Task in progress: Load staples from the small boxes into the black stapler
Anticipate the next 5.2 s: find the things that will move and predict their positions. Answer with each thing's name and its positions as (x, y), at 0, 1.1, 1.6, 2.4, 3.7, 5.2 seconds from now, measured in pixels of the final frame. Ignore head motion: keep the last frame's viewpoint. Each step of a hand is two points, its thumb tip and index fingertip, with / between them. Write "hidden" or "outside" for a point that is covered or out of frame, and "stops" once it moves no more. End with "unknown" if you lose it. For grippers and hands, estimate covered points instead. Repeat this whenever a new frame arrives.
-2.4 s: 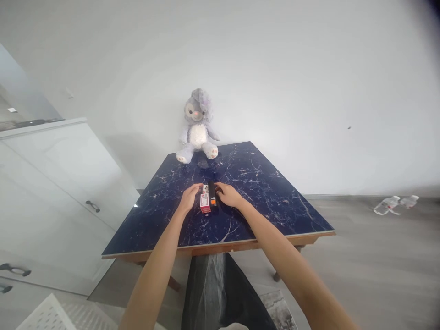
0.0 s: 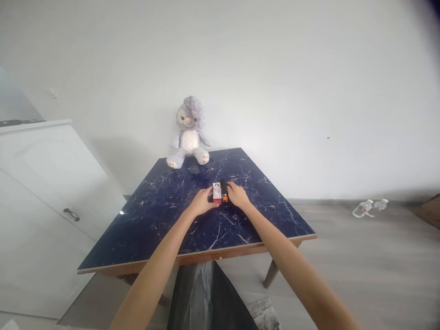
black stapler: (224, 192) (256, 180) (256, 180) (251, 179) (161, 193) (165, 200)
small red and white staple box: (217, 193) (249, 183) (249, 183) (247, 183) hidden (158, 197)
small red and white staple box: (217, 202) (251, 189) (251, 189) (248, 190) hidden hidden
long white and red box: (217, 185) (245, 176) (245, 176) (243, 178) (160, 192) (163, 191)
left hand: (219, 205)/(216, 186) (195, 183)/(195, 181) (200, 188)/(197, 185) (167, 191)/(169, 189) (156, 196)/(157, 193) (154, 200)/(154, 200)
right hand: (229, 185)/(225, 185) (220, 195)/(214, 189) (220, 190)/(217, 183) (256, 179)/(259, 179) (172, 194)/(175, 181) (184, 196)/(182, 191)

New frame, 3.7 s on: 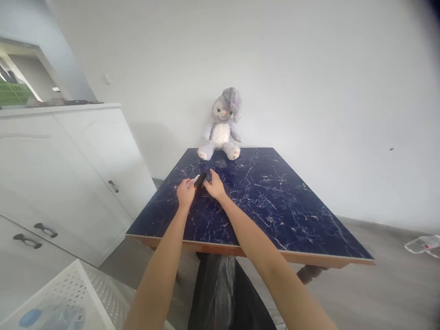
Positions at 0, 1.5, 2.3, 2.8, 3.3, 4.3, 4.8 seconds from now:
black stapler: (201, 181) (212, 189) (210, 195) stops
small red and white staple box: hidden (193, 184) (180, 186) (165, 194) stops
small red and white staple box: hidden hidden (191, 187) (190, 187) (188, 183) (202, 185) (199, 185)
left hand: (190, 183)/(190, 181) (188, 186)/(187, 186) (174, 188)/(174, 184) (186, 187)/(185, 186) (186, 186)/(185, 183) (197, 187)/(197, 183) (192, 186)/(193, 181)
right hand: (204, 184)/(208, 171) (216, 187)/(213, 182) (221, 183)/(219, 179) (228, 180)/(227, 178) (222, 181)/(221, 180) (215, 182)/(214, 182) (211, 184)/(209, 182)

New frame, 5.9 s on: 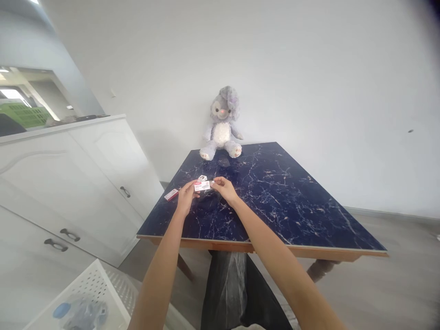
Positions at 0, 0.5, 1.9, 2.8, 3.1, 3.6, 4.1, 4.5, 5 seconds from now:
small red and white staple box: (171, 194) (171, 194) (171, 194) (171, 194) (171, 194) (191, 190) (190, 189) (194, 189) (196, 189)
left hand: (194, 184)/(197, 181) (195, 184)/(198, 181) (199, 193)/(196, 185) (195, 193)/(195, 187) (193, 190)/(194, 185) (195, 189)/(194, 185) (190, 190)/(189, 186) (196, 190)/(196, 186) (192, 192)/(194, 191)
right hand: (210, 184)/(213, 181) (214, 181)/(214, 180) (219, 188)/(221, 179) (217, 188)/(215, 183) (216, 188)/(215, 182) (216, 188)/(215, 183) (216, 189)/(215, 184) stops

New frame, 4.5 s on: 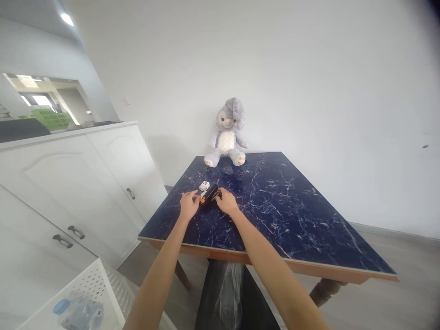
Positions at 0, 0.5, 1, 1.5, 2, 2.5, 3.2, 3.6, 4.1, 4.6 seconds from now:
black stapler: (210, 194) (209, 195) (212, 196) (212, 194) (215, 193) (214, 194) (227, 204) (236, 204) (238, 204) (240, 203)
small red and white staple box: (197, 194) (198, 194) (194, 192) (220, 223) stops
small red and white staple box: hidden hidden hidden hidden (193, 188) (243, 220) stops
long white and red box: (204, 186) (204, 186) (204, 186) (204, 186) (204, 186) (204, 186) (224, 193) (228, 196) (232, 194) (235, 193)
left hand: (198, 196)/(199, 192) (194, 198)/(196, 196) (189, 194)/(191, 191) (203, 198)/(202, 195) (191, 194)/(192, 189) (200, 193)/(201, 187) (221, 201)/(226, 202) (226, 193)/(230, 192) (225, 196)/(229, 195) (229, 201)/(231, 202)
right hand: (218, 196)/(217, 191) (216, 199)/(218, 186) (215, 204)/(217, 184) (221, 195)/(221, 186) (221, 194)/(222, 185) (227, 185)/(224, 186) (234, 187)/(230, 191) (246, 190)/(240, 196) (254, 186)/(243, 191) (248, 209)/(248, 204)

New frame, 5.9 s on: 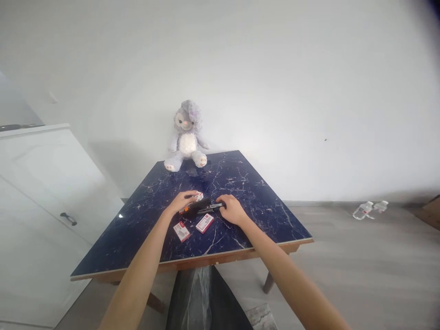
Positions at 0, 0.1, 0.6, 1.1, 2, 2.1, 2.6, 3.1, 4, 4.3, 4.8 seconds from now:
small red and white staple box: (205, 223) (205, 223) (201, 223) (203, 213) (199, 226) (201, 223) (201, 217) (201, 219) (194, 216) stops
left hand: (197, 197)/(200, 194) (198, 197)/(200, 193) (187, 192)/(191, 191) (177, 200)/(181, 197) (195, 234)/(197, 215) (197, 232)/(200, 212) (197, 225)/(196, 202) (197, 224)/(198, 217) (183, 217)/(182, 214) (187, 215)/(187, 212) (187, 216)/(186, 213)
right hand: (225, 206)/(218, 202) (225, 205)/(218, 202) (210, 227)/(201, 222) (206, 219)/(204, 209) (204, 224)/(198, 206) (203, 226)/(196, 212) (205, 223)/(201, 212) (205, 226)/(210, 220) (206, 221)/(205, 210) (207, 221)/(204, 215) (209, 217)/(206, 214)

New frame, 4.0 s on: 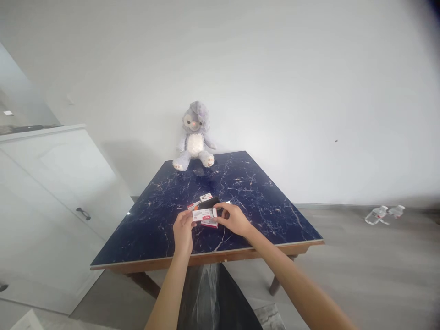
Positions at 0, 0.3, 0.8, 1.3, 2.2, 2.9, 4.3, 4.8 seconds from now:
silver strip of staples: hidden hidden hidden hidden hidden (218, 210) (230, 186) (232, 185)
left hand: (194, 215)/(192, 212) (198, 213)/(197, 210) (198, 213)/(196, 210) (195, 213)/(194, 212) (208, 222)/(206, 213) (208, 220)/(206, 212) (205, 210)/(207, 200) (195, 207)/(195, 198)
right hand: (215, 219)/(214, 208) (217, 219)/(214, 213) (219, 215)/(216, 213) (223, 208)/(221, 206) (218, 214)/(218, 213) (219, 212)/(222, 213) (230, 190)/(234, 193) (229, 189)/(234, 189)

